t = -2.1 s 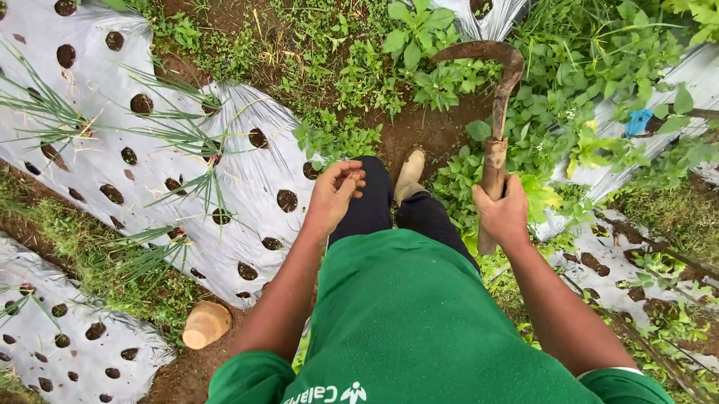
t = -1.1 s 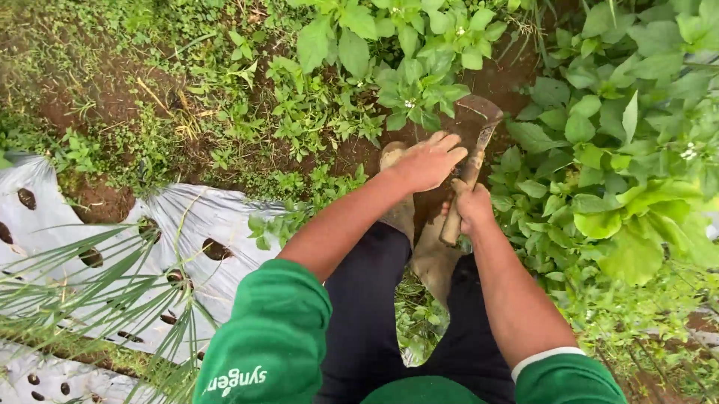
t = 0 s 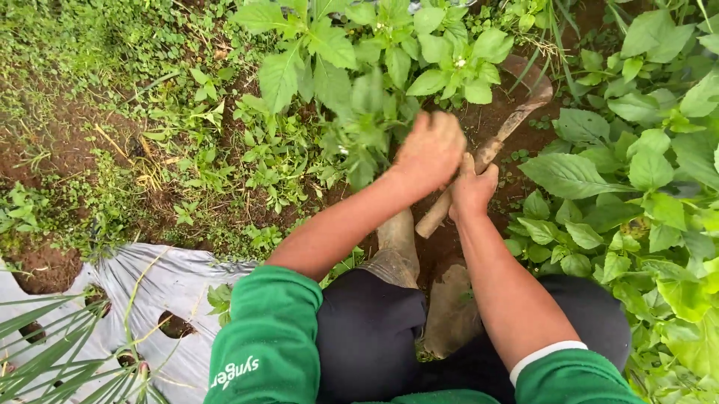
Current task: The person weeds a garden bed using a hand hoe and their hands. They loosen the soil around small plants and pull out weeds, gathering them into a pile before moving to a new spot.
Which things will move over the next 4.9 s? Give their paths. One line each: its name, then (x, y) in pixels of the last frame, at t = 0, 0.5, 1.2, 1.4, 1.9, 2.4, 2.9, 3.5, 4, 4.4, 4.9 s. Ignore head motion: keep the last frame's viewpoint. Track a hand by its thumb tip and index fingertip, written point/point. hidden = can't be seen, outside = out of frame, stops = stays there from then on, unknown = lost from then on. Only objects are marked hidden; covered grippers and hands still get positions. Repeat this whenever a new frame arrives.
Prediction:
curved sickle with wooden handle: (493, 147) (476, 153) (500, 110) (553, 75) (518, 80) (507, 85) (503, 92) (495, 78) (498, 71) (508, 74) (483, 78)
bunch of leafy weeds with small white flowers: (388, 101) (362, 74) (373, 57) (379, 70) (359, 85) (348, 86) (341, 81) (331, 97) (329, 95) (330, 99) (320, 116)
left hand: (446, 147)/(448, 125) (399, 85)/(416, 45) (473, 84)/(455, 54) (494, 32)/(465, 19) (428, 68)/(424, 56) (417, 87)/(417, 68) (414, 86)/(419, 69) (406, 88)/(412, 75) (404, 98)/(406, 83) (402, 99)/(403, 62) (399, 82)/(398, 61)
right hand: (468, 156)/(473, 165) (454, 165)/(462, 173) (480, 139)/(492, 139) (519, 107)/(535, 107) (510, 117)/(528, 108) (513, 114)/(524, 103) (512, 118)/(526, 108) (501, 121)/(516, 108) (505, 120)/(521, 108) (506, 106)/(523, 97) (484, 106)/(497, 96)

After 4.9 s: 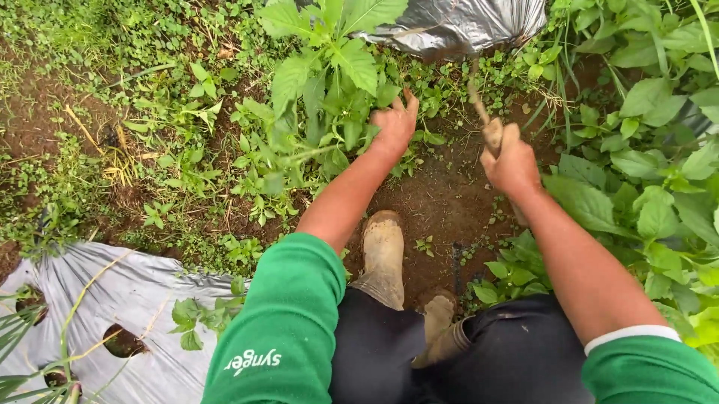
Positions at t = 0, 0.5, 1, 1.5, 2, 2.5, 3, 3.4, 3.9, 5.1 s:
curved sickle with wooden handle: (490, 125) (487, 127) (504, 138) (490, 110) (474, 133) (510, 112) (510, 119) (502, 132) (508, 132) (449, 199)
bunch of leafy weeds with small white flowers: (320, 137) (315, 141) (307, 144) (296, 139) (296, 143) (294, 144) (288, 148) (254, 149) (218, 160) (218, 160)
left hand: (403, 115)/(405, 95) (401, 127)/(403, 113) (396, 143)/(397, 131) (378, 146)/(391, 125) (383, 146)/(391, 128) (380, 155)/(386, 141) (369, 161)/(380, 151) (286, 185)/(303, 168) (385, 176)/(395, 145) (316, 169)/(310, 159)
right hand: (488, 151)/(501, 143) (489, 153)/(500, 146) (503, 163)/(515, 158) (477, 142)/(492, 132) (475, 156)/(486, 150) (490, 145)/(511, 137) (495, 154)/(512, 149) (493, 161)/(506, 158) (487, 171)/(504, 172) (458, 221)/(461, 212)

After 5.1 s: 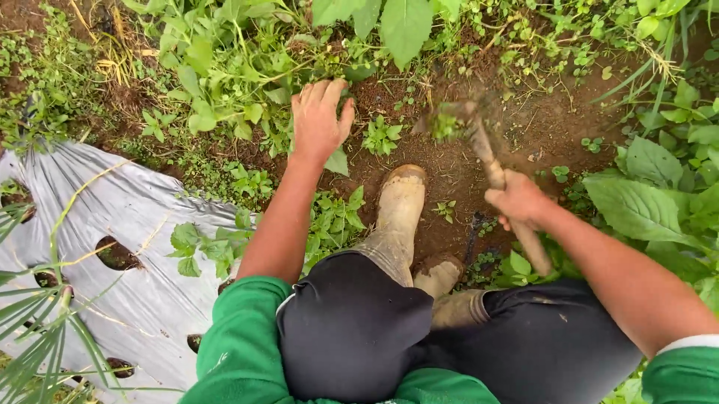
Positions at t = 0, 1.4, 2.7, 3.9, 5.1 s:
curved sickle with wooden handle: (491, 163) (473, 157) (556, 122) (541, 152) (553, 127)
left hand: (349, 100)/(344, 86) (366, 114)/(365, 103) (440, 209)/(466, 223) (447, 207)/(442, 205) (381, 151)/(408, 141)
right hand: (497, 189)/(500, 179) (481, 186)/(488, 175) (541, 160)/(558, 159) (533, 191)/(552, 185) (539, 167)/(552, 164)

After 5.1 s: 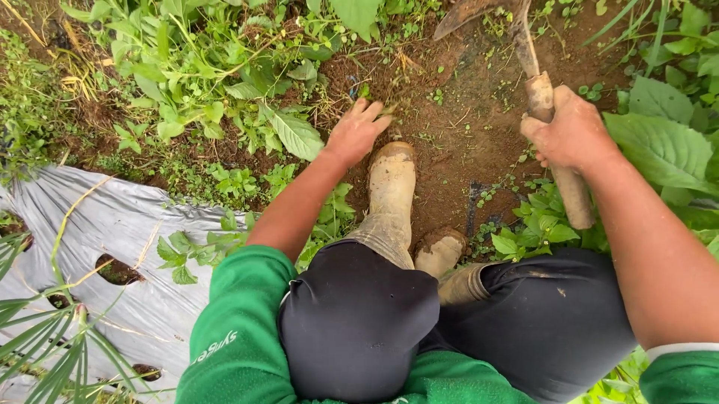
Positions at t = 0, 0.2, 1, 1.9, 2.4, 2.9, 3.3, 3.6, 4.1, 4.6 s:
curved sickle with wooden handle: (537, 79) (540, 81) (501, 22) outside (523, 20) (558, 60) (530, 43) (539, 36) (545, 32) (550, 36)
tall weed with broad serrated leaves: (348, 11) (348, 11) outside outside (236, 47) (252, 55) (252, 55) (209, 81) (201, 129) (201, 129)
feathery green weed sprig: hidden hidden outside outside outside outside outside outside (254, 8) (269, 52)
left hand: (360, 131)/(387, 116) (316, 126)/(324, 114) outside outside (267, 83)/(280, 78) (406, 26)/outside (367, 16)/(368, 2) (305, 35)/(309, 26) (269, 44)/(246, 5) outside
right hand: (526, 126)/(540, 119) (528, 129)/(540, 124) (484, 64)/(505, 64) (445, 32)/(459, 21) (498, 73)/(536, 59) (515, 109)/(553, 95) (497, 94)/(531, 83) (502, 91)/(537, 84) (514, 84)/(548, 75) (509, 88)/(546, 79)

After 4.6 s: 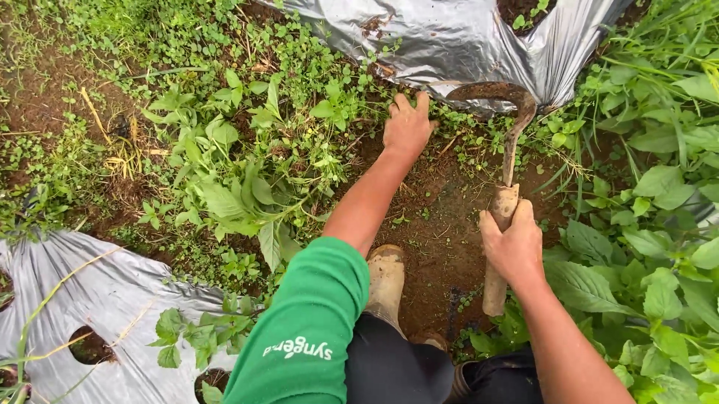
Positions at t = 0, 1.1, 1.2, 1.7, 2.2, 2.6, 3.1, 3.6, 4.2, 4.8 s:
curved sickle with wooden handle: (507, 186) (489, 178) (485, 176) (447, 163) (455, 163) (438, 156) (438, 165) (481, 159) (561, 188) (573, 191)
clump of small-leaved weeds with soil: hidden (334, 79) (334, 79) (333, 99) (215, 126) (220, 131) (220, 131) hidden hidden hidden
clump of small weeds with brown roots: hidden hidden hidden (274, 61) (274, 61) (274, 61) (275, 79) (222, 126) (240, 141) (240, 141)
left hand: (435, 120)/(418, 101) (369, 139)/(349, 102) (388, 119)/(348, 76) (334, 103)/(336, 105) (238, 155)/(228, 136) (336, 73)/(283, 41) (296, 104)/(296, 99) (293, 146)/(292, 124) (466, 132)/(448, 115) (438, 126)/(440, 118)
right hand: (481, 216)/(506, 213) (470, 209)/(492, 208) (467, 205)/(485, 213) (430, 195)/(450, 194) (437, 195)/(458, 191) (423, 190)/(436, 190) (418, 196)/(440, 193) (456, 191)/(481, 190) (529, 214)/(554, 216) (547, 220)/(564, 225)

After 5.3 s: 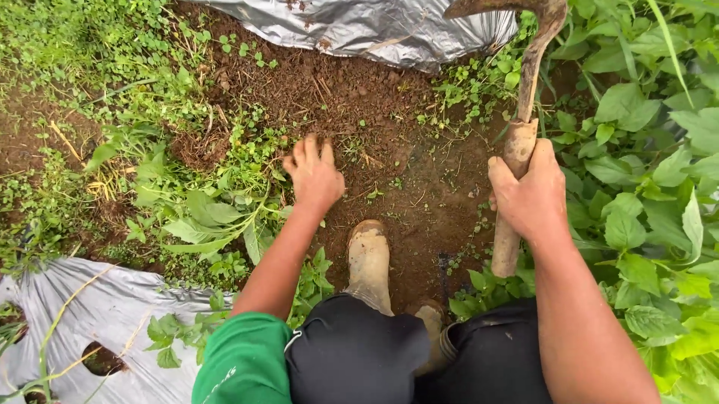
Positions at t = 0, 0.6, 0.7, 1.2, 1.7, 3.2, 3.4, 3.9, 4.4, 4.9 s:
curved sickle with wooden handle: (522, 122) (552, 132) (549, 131) (546, 126) (544, 134) (457, 145) (461, 158) (458, 127) (177, 160) (91, 351)
left hand: (336, 170)/(332, 144) (457, 93)/(457, 93) (457, 92)/(453, 94) (364, 148)/(365, 143) (415, 124)/(428, 114) (418, 161)/(398, 149) (516, 174)/(487, 150) (480, 135)/(471, 117) (192, 171)/(199, 149) (72, 343)/(98, 317)
right hand: (505, 159)/(525, 158) (527, 169)/(544, 170) (522, 169)/(539, 170) (524, 163)/(541, 165) (520, 169)/(537, 170) (428, 187)/(441, 177) (436, 198)/(450, 185) (429, 167)/(444, 153) (179, 205)/(191, 155) (258, 196)/(264, 187)

